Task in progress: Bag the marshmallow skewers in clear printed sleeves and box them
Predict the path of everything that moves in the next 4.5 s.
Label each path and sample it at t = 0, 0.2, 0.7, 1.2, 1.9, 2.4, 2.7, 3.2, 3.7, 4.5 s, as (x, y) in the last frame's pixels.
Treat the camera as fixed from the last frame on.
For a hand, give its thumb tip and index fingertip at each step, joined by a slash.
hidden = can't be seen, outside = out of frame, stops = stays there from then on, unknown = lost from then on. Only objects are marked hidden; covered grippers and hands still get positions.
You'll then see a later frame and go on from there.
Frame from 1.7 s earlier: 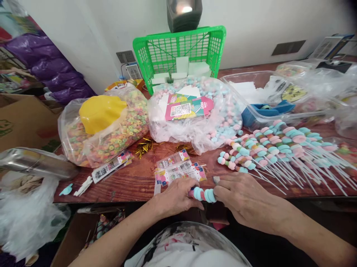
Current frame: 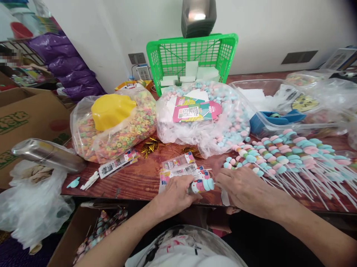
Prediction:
pastel marshmallow skewer: (199, 186) (198, 190) (192, 188) (195, 186) (194, 183) (173, 205) (173, 213) (166, 226) (163, 213) (158, 194)
clear printed sleeve: (196, 187) (198, 190) (192, 188) (196, 185) (194, 183) (172, 206) (172, 214) (166, 227) (162, 214) (158, 195)
left hand: (202, 199)/(197, 190) (206, 202)/(203, 192) (191, 193)/(188, 191) (207, 194)/(204, 191) (197, 172)/(195, 186) (191, 183)/(186, 195) (195, 203)/(186, 211) (190, 213)/(183, 223) (172, 198)/(172, 207) (165, 174)/(170, 176)
right hand: (228, 188)/(219, 187) (222, 190)/(213, 189) (228, 189)/(219, 189) (208, 176)/(209, 180) (201, 175)/(197, 179) (201, 182)/(186, 180) (199, 191)/(198, 199) (197, 209)/(190, 211) (181, 184)/(184, 193) (183, 161)/(181, 166)

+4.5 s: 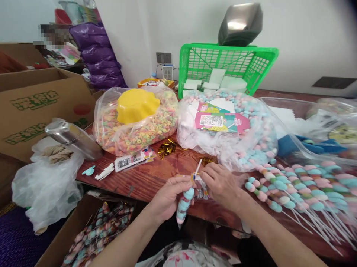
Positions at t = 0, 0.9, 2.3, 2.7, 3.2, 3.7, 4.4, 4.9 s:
pastel marshmallow skewer: (185, 204) (219, 210) (229, 220) (230, 221) (230, 223) (212, 263) (222, 247) (210, 254)
clear printed sleeve: (184, 205) (219, 210) (229, 220) (230, 221) (230, 223) (212, 263) (222, 247) (210, 254)
gold twist tie: (194, 177) (229, 195) (236, 207) (235, 213) (230, 205) outside (246, 235) (240, 265)
left hand: (194, 184)/(196, 187) (234, 202)/(233, 207) (236, 214)/(239, 219) (241, 219)/(244, 228) (242, 219)/(240, 227) outside (243, 243)/(239, 242) outside
right hand: (208, 172)/(204, 176) (232, 204)/(232, 187) (238, 218)/(229, 198) (239, 220)/(225, 204) (237, 221)/(237, 227) (259, 266)/(238, 254) (252, 237)/(235, 236) (243, 256)/(232, 262)

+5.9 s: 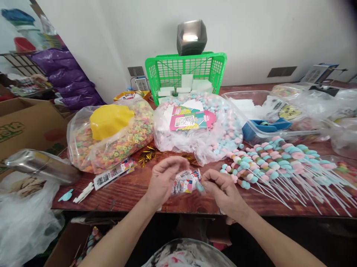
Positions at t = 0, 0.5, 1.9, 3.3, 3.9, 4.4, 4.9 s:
pastel marshmallow skewer: (199, 187) (143, 228) hidden hidden hidden hidden hidden
clear printed sleeve: (199, 187) (143, 228) hidden hidden hidden hidden hidden
gold twist tie: (172, 223) (162, 216) hidden hidden hidden hidden hidden
marshmallow skewer with green candy: hidden hidden (238, 179) (233, 186) (213, 184) (205, 187) (209, 192)
left hand: (183, 170)/(187, 167) (152, 222)/(157, 217) (182, 183)/(184, 190) (179, 185)/(176, 189) stops
right hand: (201, 184)/(206, 193) (193, 194)/(190, 192) (260, 171)/(261, 171) (261, 194)/(254, 194) (233, 198)/(230, 198) (226, 202)/(223, 202) (232, 209)/(228, 205)

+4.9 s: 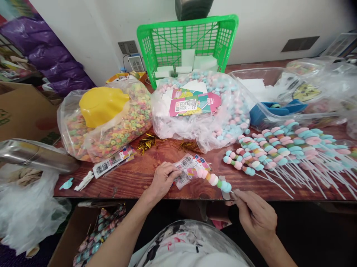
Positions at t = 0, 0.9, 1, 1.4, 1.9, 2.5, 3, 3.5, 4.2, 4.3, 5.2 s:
marshmallow skewer with green candy: (213, 179) (197, 177) (196, 176) (192, 178) (192, 183) (194, 178) (196, 186) (188, 187) hidden hidden (184, 203)
clear printed sleeve: (187, 171) (186, 177) (185, 177) (181, 178) (186, 182) (186, 180) (193, 186) (193, 183) (184, 184) (183, 183) (185, 202)
left hand: (180, 171)/(181, 176) (183, 175)/(183, 179) (183, 176)/(183, 175) (191, 182)/(186, 179) (200, 197)/(197, 182) (179, 179)/(184, 177) (197, 202)/(196, 193) (200, 201)/(194, 192) (186, 182)/(189, 190) (184, 178)/(190, 181) unknown
right hand: (236, 197)/(233, 193) (224, 186)/(216, 185) (222, 184)/(215, 183) (219, 185)/(210, 183) (219, 188)/(208, 187) (221, 184)/(214, 183) (225, 189)/(212, 188) (209, 191)/(205, 194) (196, 180)/(193, 188) (196, 178)/(193, 185) (196, 176)/(196, 183)

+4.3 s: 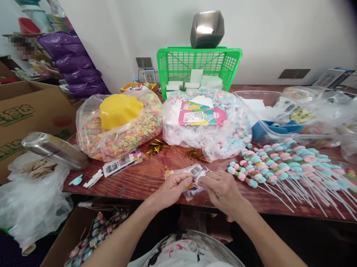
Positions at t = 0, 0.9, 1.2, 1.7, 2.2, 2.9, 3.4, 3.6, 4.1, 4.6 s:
marshmallow skewer with green candy: hidden (194, 204) (184, 210) hidden hidden (151, 197) (183, 199) (189, 195) (197, 200) (188, 223)
clear printed sleeve: (194, 185) (195, 202) (184, 210) (193, 200) (180, 191) (151, 197) (183, 199) (189, 195) (197, 200) (189, 224)
gold twist tie: hidden hidden hidden hidden hidden (177, 153) (185, 179) (189, 179) (201, 184) (210, 217)
right hand: (205, 181)/(202, 188) (206, 180)/(205, 186) (211, 192)/(199, 189) (199, 197)/(197, 206) (184, 191)/(188, 199) (178, 155)/(176, 158) (201, 186)/(188, 180) (203, 188)/(193, 178) (205, 192)/(206, 198) (226, 234)/(206, 231)

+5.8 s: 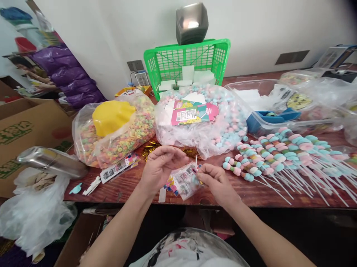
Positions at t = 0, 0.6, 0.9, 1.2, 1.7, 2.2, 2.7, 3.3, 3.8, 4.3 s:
marshmallow skewer with green candy: (194, 180) (115, 242) hidden hidden hidden hidden hidden hidden hidden hidden
clear printed sleeve: (194, 180) (115, 242) hidden hidden hidden hidden hidden hidden hidden hidden
pink and blue marshmallow skewer: (239, 172) (239, 172) (239, 172) (239, 172) (237, 171) (233, 182) (223, 180) (235, 188) (228, 183) (208, 187)
clear printed sleeve: hidden (191, 182) (191, 174) (190, 174) (185, 176) (186, 176) (185, 176) (187, 176) (186, 178) (185, 182)
left hand: (178, 158)/(179, 157) (125, 231)/(128, 228) (195, 192)/(195, 188) (187, 187)/(191, 187) (182, 187)/(186, 189) (182, 184)/(184, 187) (181, 184)/(183, 188) (181, 181)/(181, 186) stops
right hand: (194, 180)/(199, 188) (203, 206)/(199, 209) (214, 183)/(209, 182) (257, 181)/(255, 179) (264, 184)/(262, 188) (267, 181)/(260, 184) (239, 181)/(234, 183) (262, 189)/(259, 194) (255, 183)/(249, 187) (240, 197)/(233, 196)

